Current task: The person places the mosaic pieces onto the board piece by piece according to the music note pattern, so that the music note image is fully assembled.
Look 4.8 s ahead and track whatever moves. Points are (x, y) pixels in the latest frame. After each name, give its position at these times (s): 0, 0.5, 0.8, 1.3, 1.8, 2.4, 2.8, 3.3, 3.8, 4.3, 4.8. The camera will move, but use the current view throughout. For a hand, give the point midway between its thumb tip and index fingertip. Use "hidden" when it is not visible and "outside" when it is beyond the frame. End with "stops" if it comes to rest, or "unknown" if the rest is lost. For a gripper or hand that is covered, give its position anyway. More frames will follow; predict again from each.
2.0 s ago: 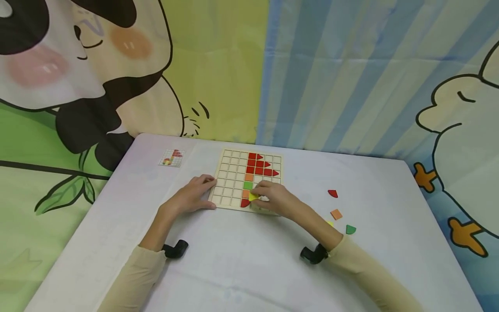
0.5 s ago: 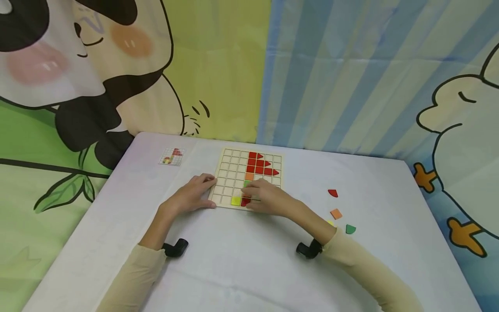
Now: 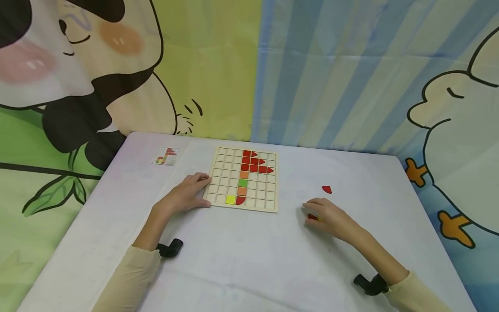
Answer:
yellow square tile: (324, 220) (322, 220) (322, 220) (301, 204) (251, 190) (231, 190) stops
right hand: (303, 216) (319, 221) (320, 225) (297, 209) (247, 194) (228, 194) (228, 195) (237, 195) (310, 199) (328, 192) (326, 194)

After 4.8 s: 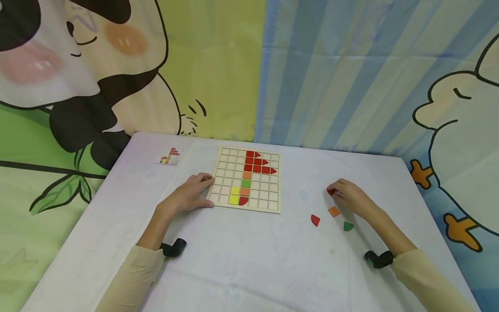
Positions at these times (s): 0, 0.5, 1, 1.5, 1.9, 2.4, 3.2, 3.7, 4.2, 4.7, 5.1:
red quarter-circle tile: (331, 192) (335, 190) (330, 189) (302, 188) (279, 182) (246, 176) (235, 182) stops
right hand: (330, 195) (332, 196) (330, 189) (300, 187) (276, 185) (243, 176) (230, 182) (230, 183) (230, 183) (229, 184) (256, 190)

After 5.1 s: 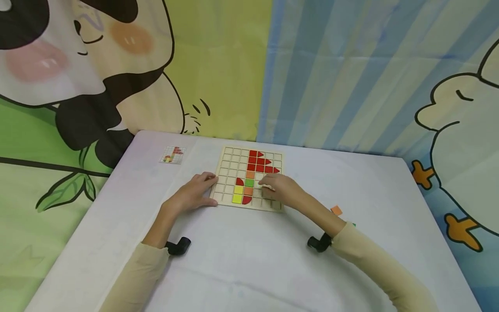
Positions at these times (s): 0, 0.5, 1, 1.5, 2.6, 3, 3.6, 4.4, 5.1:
green quarter-circle tile: (354, 224) (354, 224) (354, 224) (354, 224) (352, 225) (351, 225) (308, 206) (231, 193) (228, 196)
right hand: (259, 189) (310, 207) (326, 214) (342, 220) (350, 232) (346, 230) (304, 205) (227, 191) (223, 196)

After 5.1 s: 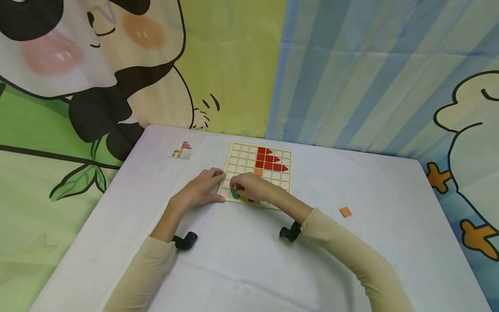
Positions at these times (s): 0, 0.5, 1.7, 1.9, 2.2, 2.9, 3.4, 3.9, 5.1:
orange square tile: (345, 212) (345, 212) (345, 212) (345, 212) (345, 212) (345, 212) (345, 209) (294, 197) (236, 185)
right hand: (230, 193) (231, 195) (237, 194) (251, 193) (299, 195) (343, 214) (340, 212) (291, 200) (230, 189)

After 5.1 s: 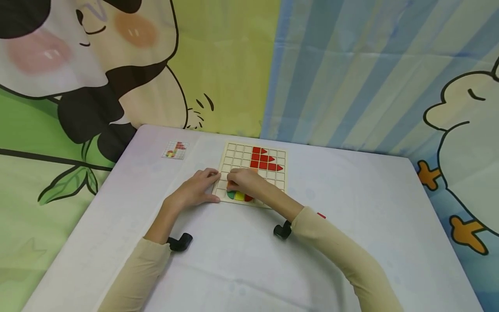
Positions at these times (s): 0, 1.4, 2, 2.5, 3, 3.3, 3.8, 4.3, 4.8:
red quarter-circle tile: (321, 215) (321, 215) (321, 215) (321, 216) (320, 214) (311, 209) (246, 175) (233, 178) (233, 179)
right hand: (225, 189) (260, 195) (314, 210) (319, 219) (318, 217) (308, 213) (244, 179) (230, 178) (232, 179)

